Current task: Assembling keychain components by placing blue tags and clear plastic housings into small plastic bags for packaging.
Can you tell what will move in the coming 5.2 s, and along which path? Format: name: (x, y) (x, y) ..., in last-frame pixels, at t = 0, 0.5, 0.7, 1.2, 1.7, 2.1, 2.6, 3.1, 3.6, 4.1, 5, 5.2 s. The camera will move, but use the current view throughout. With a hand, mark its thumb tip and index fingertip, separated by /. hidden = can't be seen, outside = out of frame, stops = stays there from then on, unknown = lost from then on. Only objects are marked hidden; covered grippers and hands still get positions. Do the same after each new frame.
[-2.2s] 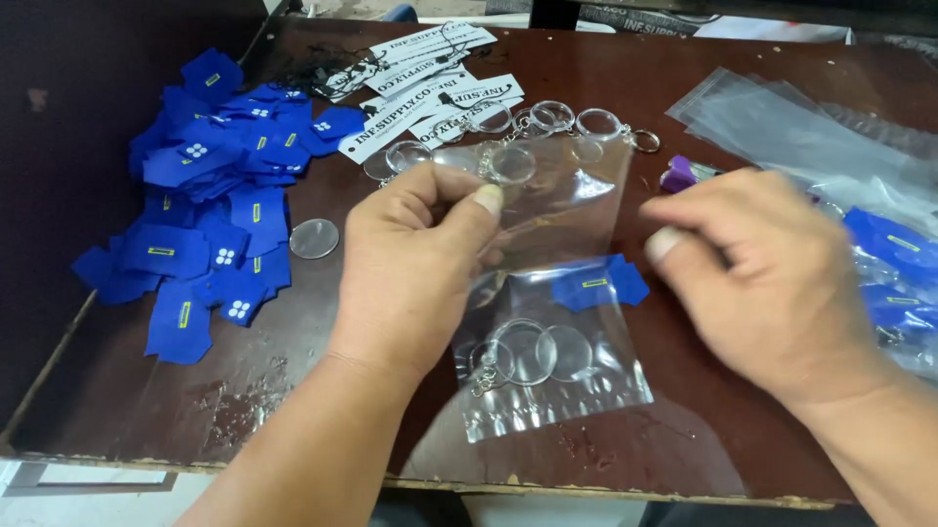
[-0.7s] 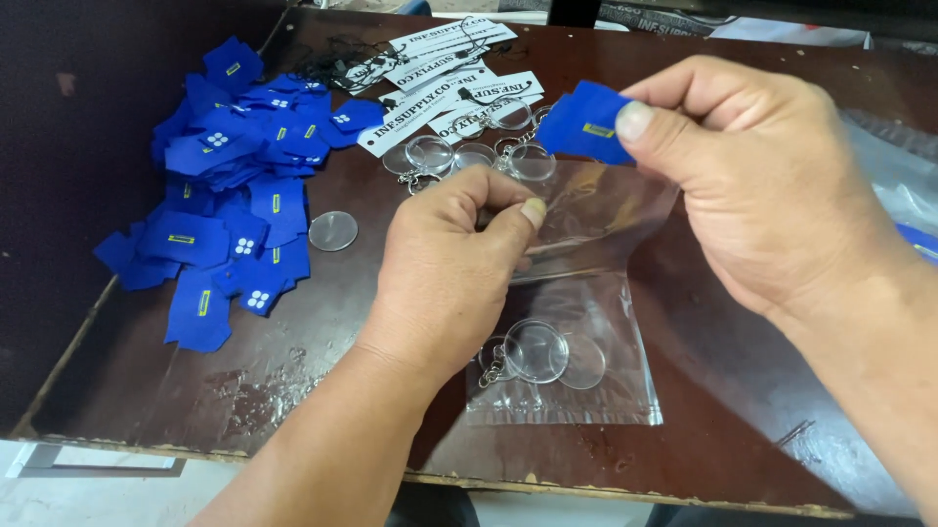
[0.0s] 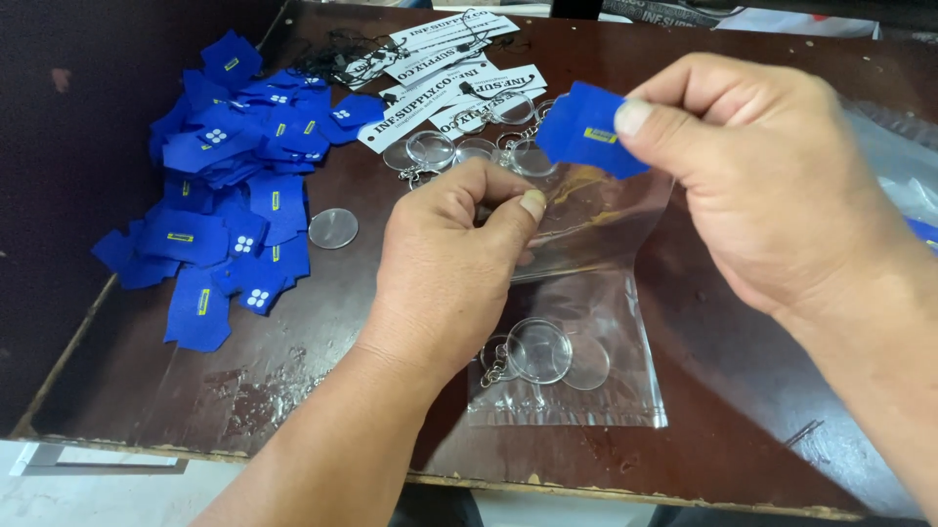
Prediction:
blue fabric tag with yellow label: (596, 132) (590, 133) (594, 129) (584, 193) (600, 310) (608, 295) (628, 278) (670, 258) (673, 242) stops
right hand: (616, 116)/(609, 131) (606, 120)/(600, 118) (611, 114)/(607, 118) (614, 158)/(604, 114) (659, 263)/(645, 229) (602, 297)/(609, 275) (627, 276)/(636, 289) (682, 255)/(662, 213) (688, 242)/(683, 254) (682, 256)/(676, 247) stops

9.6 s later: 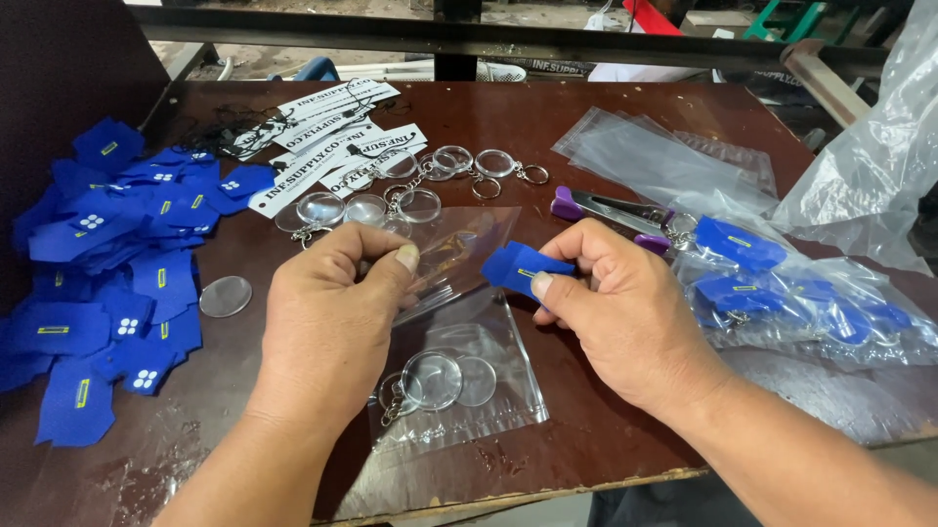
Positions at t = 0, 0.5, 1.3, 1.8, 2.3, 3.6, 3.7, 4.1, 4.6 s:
blue fabric tag with yellow label: (526, 271) (524, 271) (525, 271) (516, 285) (532, 277) (438, 187) (441, 181) (439, 173) (433, 185)
right hand: (536, 282)/(533, 278) (537, 283)/(533, 282) (537, 284)/(531, 283) (534, 289)/(527, 295) (549, 278)/(538, 255) (470, 173)/(462, 164) (474, 166)/(469, 159) (474, 154)/(471, 147) (463, 168)/(457, 165)

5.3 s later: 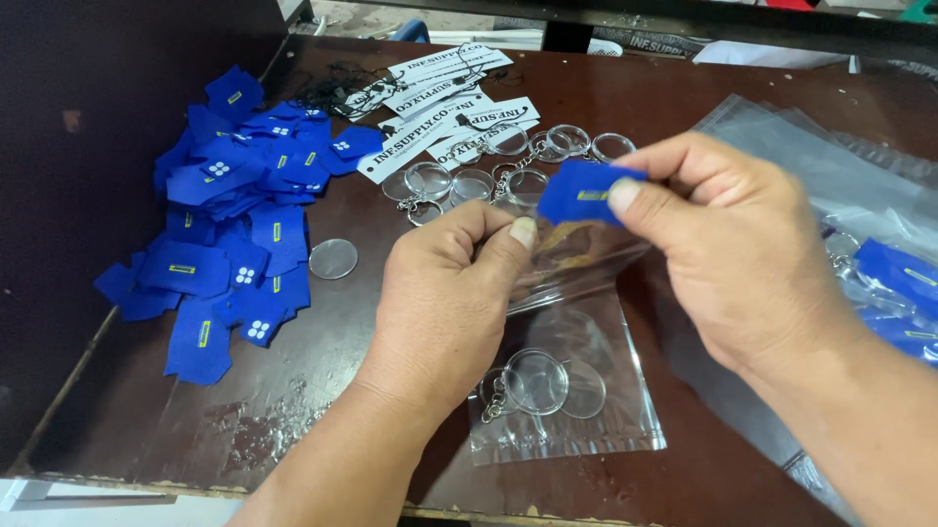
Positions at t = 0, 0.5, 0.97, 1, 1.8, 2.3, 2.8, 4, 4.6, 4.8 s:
blue fabric tag with yellow label: (592, 193) (582, 179) (581, 168) (585, 165) (581, 228) (610, 343) (598, 318) (584, 360) (639, 287) (625, 277)
clear plastic bag containing keychain parts: (561, 315) (560, 315) (560, 316) (561, 316) (559, 317) (558, 314) (553, 282) (538, 279) (542, 289) (543, 288)
left hand: (525, 226)/(530, 263) (524, 230)/(518, 271) (521, 226)/(522, 266) (521, 226)/(526, 263) (522, 224)/(529, 254) (514, 222)/(524, 249) (513, 191)/(522, 222) (492, 205)/(507, 213) stops
right hand: (612, 193)/(606, 173) (610, 185)/(608, 172) (614, 172)/(607, 168) (618, 168)/(612, 165) (606, 228)/(592, 222) (670, 233)/(664, 209) (604, 323)/(595, 303) (599, 349)/(583, 340) (662, 284)/(642, 275) (652, 292)/(635, 248)

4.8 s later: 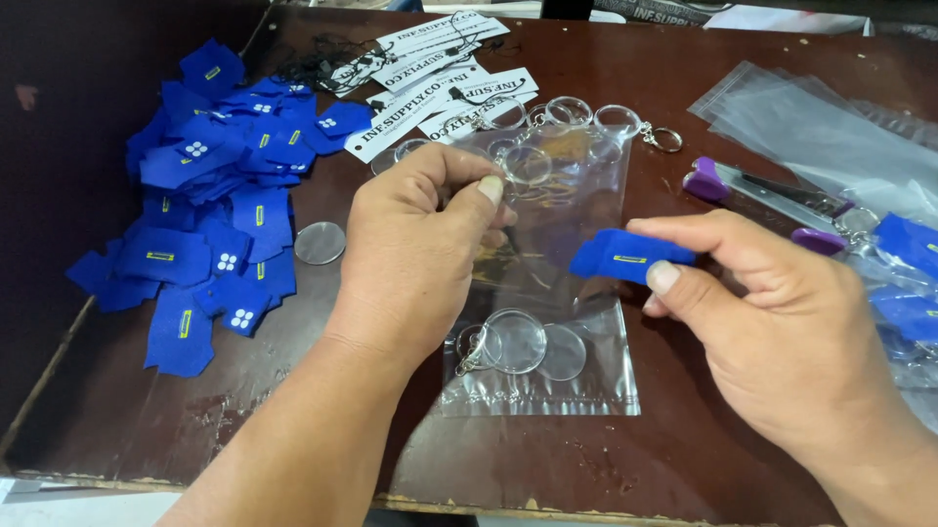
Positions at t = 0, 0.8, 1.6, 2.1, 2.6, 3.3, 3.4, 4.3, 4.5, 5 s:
blue fabric tag with yellow label: (630, 258) (627, 66) (567, 129) (580, 115) (567, 117) (564, 125) (574, 104) (587, 142) (579, 161) (584, 156)
right hand: (659, 274)/(640, 226) (681, 56)/(691, 58) (605, 120)/(603, 119) (618, 106)/(620, 109) (602, 99)/(598, 105) (600, 108)/(597, 109) (609, 90)/(615, 93) (630, 123)/(634, 119) (621, 147)/(613, 130) (617, 136)/(615, 146)

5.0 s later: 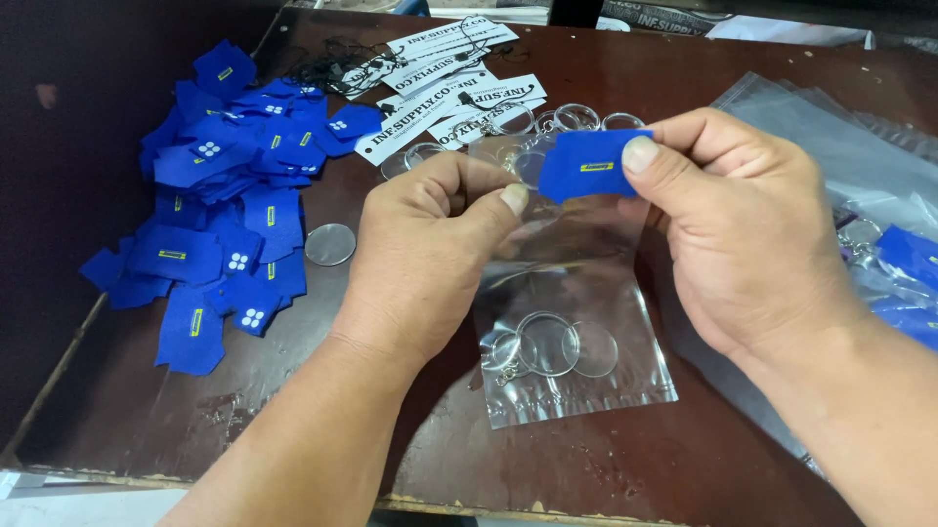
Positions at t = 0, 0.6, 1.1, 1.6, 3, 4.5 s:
blue fabric tag with yellow label: (596, 164) (612, 75) (583, 119) (594, 106) (604, 88) (584, 120)
left hand: (518, 194)/(524, 199) (520, 201)/(521, 211) (520, 201)/(510, 217) (522, 200)/(519, 214) stops
right hand: (627, 145)/(625, 154) (654, 53)/(667, 64) (619, 105)/(622, 113) (627, 93)/(633, 107) (632, 102)/(633, 101) (611, 143)/(608, 136)

